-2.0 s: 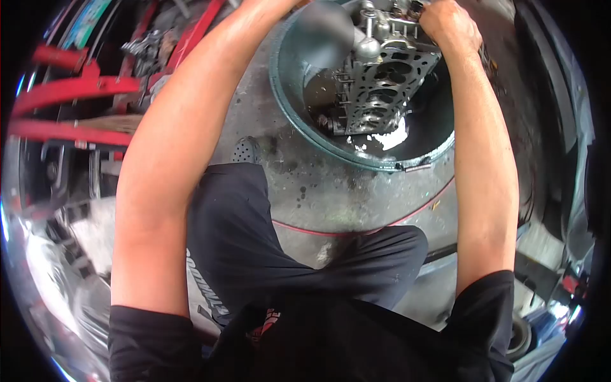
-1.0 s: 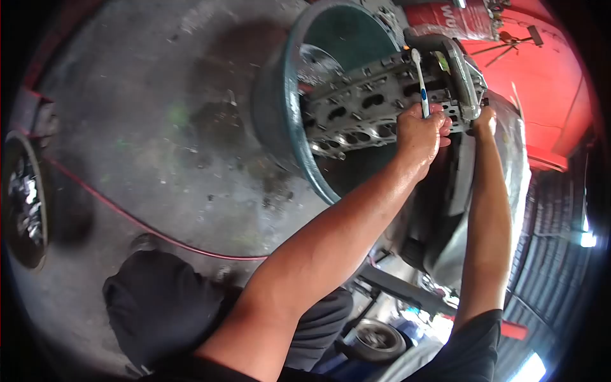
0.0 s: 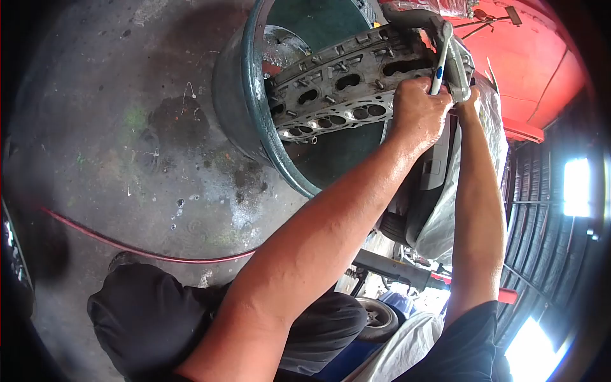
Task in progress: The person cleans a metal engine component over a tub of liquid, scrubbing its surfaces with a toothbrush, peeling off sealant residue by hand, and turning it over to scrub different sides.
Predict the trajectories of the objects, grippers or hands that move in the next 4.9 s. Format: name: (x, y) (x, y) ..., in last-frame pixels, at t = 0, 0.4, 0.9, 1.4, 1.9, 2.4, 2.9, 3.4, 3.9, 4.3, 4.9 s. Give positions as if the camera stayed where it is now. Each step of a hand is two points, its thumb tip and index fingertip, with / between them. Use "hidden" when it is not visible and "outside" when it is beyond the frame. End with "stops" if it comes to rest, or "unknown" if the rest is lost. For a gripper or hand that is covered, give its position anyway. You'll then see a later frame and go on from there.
metal engine cylinder head: (368, 81) (364, 82) (360, 81) (360, 81) (360, 81) (361, 81) (364, 83) (362, 82) (367, 69) (386, 105) (355, 110)
blue and white toothbrush: (442, 59) (427, 60) (448, 78) (461, 80) (433, 89) (444, 83) (423, 73) (452, 82) (448, 70) (454, 65) (460, 60)
left hand: (445, 96)/(444, 98) (445, 98)/(445, 101) (451, 102)/(444, 102) (453, 109)/(443, 104) (443, 111)/(440, 106) (450, 107)/(447, 105) (447, 103)/(447, 100) (447, 100)/(443, 102) (445, 98)/(439, 102) (482, 59)/(475, 47) (454, 70)/(441, 56)
right hand: (448, 80)/(454, 90) (454, 85)/(455, 90) (457, 86)/(457, 90) (458, 89)/(458, 93) (459, 89)/(458, 93) (458, 90)/(458, 94) (456, 92)/(457, 98) (455, 87)/(456, 91) (462, 75)/(459, 83) (449, 86)/(442, 83) (417, 126)/(410, 118)

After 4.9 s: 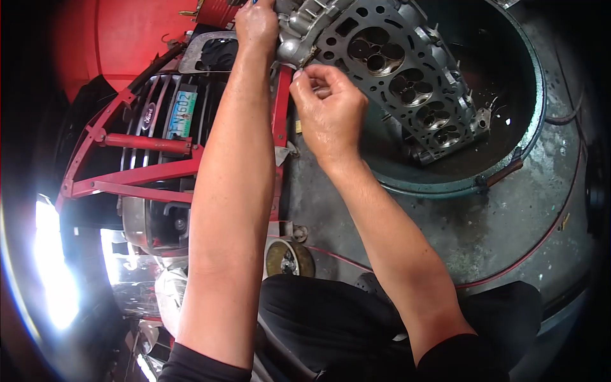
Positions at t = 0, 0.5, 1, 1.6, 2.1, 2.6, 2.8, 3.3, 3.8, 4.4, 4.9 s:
blue and white toothbrush: (254, 3) outside outside outside outside outside outside outside outside stops
left hand: outside/(274, 9) outside outside/(272, 2) outside/(270, 1) outside stops
right hand: (298, 80)/(306, 77) (302, 69)/(308, 71) (303, 71)/(309, 71) (310, 67)/(306, 64) (309, 65)/(302, 63) (304, 66)/(301, 66) (296, 72)/(304, 70) (313, 70)/(305, 73) (321, 51)/(300, 61) (317, 53)/(301, 60) (312, 55)/(301, 59)

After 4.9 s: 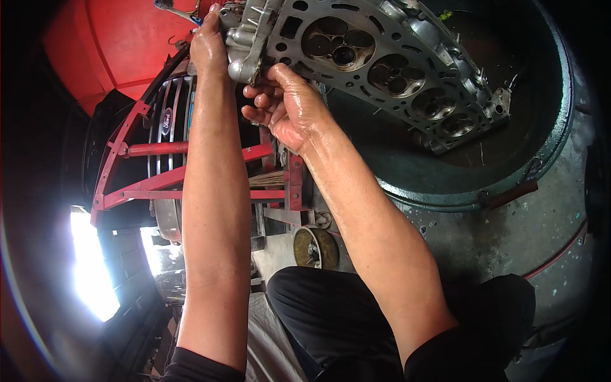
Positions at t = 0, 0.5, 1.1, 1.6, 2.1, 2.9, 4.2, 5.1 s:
metal engine cylinder head: (376, 59) (374, 61) (373, 62) (354, 55) (310, 70) (219, 158) (303, 90) (337, 45)
blue and white toothbrush: (181, 13) (183, 14) (181, 22) (170, 30) (167, 49) (125, 86) (289, 131) (267, 111)
left hand: (206, 10)/(223, 5) (208, 11)/(225, 6) (206, 14)/(225, 8) (194, 20)/(212, 13) (173, 42)/(194, 40) (133, 99)/(159, 87) (280, 154)/(303, 166) (260, 132)/(272, 142)
right hand: (268, 68)/(257, 76) (255, 85)/(256, 82) (262, 87)/(258, 91) (254, 98)/(252, 98) (232, 136)/(240, 135) (107, 161)/(133, 158) (197, 52)/(196, 33) (197, 28)/(201, 14)

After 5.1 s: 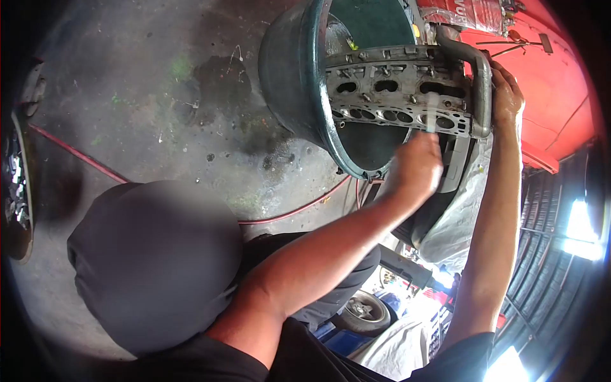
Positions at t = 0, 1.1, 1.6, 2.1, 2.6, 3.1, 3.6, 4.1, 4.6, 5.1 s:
metal engine cylinder head: (406, 88) (411, 91) (409, 89) (409, 89) (406, 88) (403, 88) (405, 90) (435, 93) (445, 100) (468, 108)
blue and white toothbrush: (432, 117) (435, 118) (444, 109) (423, 112) (435, 120) (410, 110) (384, 106) (391, 88) (388, 84) (384, 88)
left hand: (434, 138)/(428, 152) (434, 134)/(431, 148) (437, 130)/(434, 146) (430, 134)/(428, 149) (431, 136)/(426, 152) (405, 129)/(401, 144) (389, 122)/(382, 139) (377, 83)/(365, 77) (375, 74)/(361, 64) (373, 80)/(362, 66)
right hand: (492, 68)/(491, 60) (497, 67)/(495, 65) (498, 67)/(497, 65) (499, 70)/(498, 68) (502, 73)/(499, 71) (501, 74)/(498, 73) (501, 77)/(497, 80) (504, 83)/(501, 79) (510, 85)/(505, 79) (511, 108)/(509, 96)

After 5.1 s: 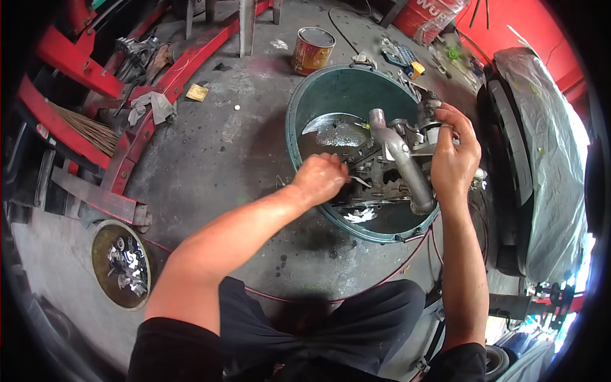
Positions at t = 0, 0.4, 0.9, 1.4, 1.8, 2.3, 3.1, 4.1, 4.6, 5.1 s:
metal engine cylinder head: (399, 167) (410, 152) (403, 157) (408, 155) (398, 149) (383, 134) (376, 130) stops
blue and white toothbrush: (359, 180) (363, 175) (357, 172) (363, 167) (359, 147) (355, 143) (351, 144) (347, 148) (356, 149) (354, 143)
left hand: (346, 180)/(336, 174) (353, 176)/(340, 171) (344, 173)/(331, 170) (356, 169)/(344, 166) (336, 145)/(335, 140) (334, 149)/(333, 148) (336, 144)/(335, 146) (334, 150)/(331, 153) (340, 152)/(336, 152) (345, 144)/(343, 146)
right hand: (448, 124)/(441, 114) (451, 124)/(446, 109) (449, 110)/(446, 101) (431, 89)/(434, 85) (416, 66)/(418, 65) (411, 55)/(419, 56) (412, 56)/(418, 60) (417, 59)/(422, 63) stops

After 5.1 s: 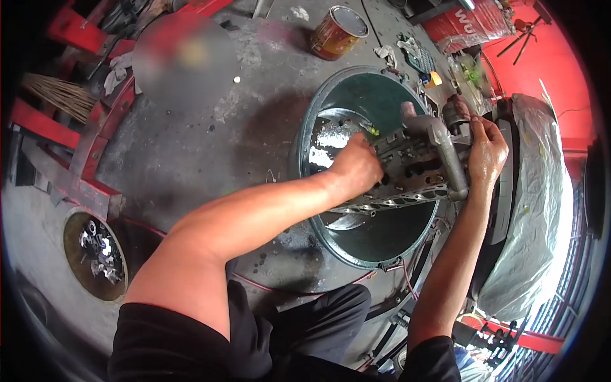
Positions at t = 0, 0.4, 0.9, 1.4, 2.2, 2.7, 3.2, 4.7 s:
metal engine cylinder head: (406, 170) (416, 170) (422, 171) (413, 178) (409, 169) stops
left hand: (364, 168)/(360, 168) (357, 171)/(351, 167) (365, 177)/(356, 172) (354, 176)/(350, 174) (358, 166)/(353, 162) (353, 165)/(347, 164) (357, 170)/(351, 166) (365, 173)/(355, 169)
right hand: (476, 117)/(475, 119) (478, 113)/(476, 118) (477, 117)/(479, 115) (449, 124)/(453, 106) (447, 104)/(446, 96) (451, 102)/(448, 98) (448, 99)/(444, 92) (448, 109)/(451, 97)

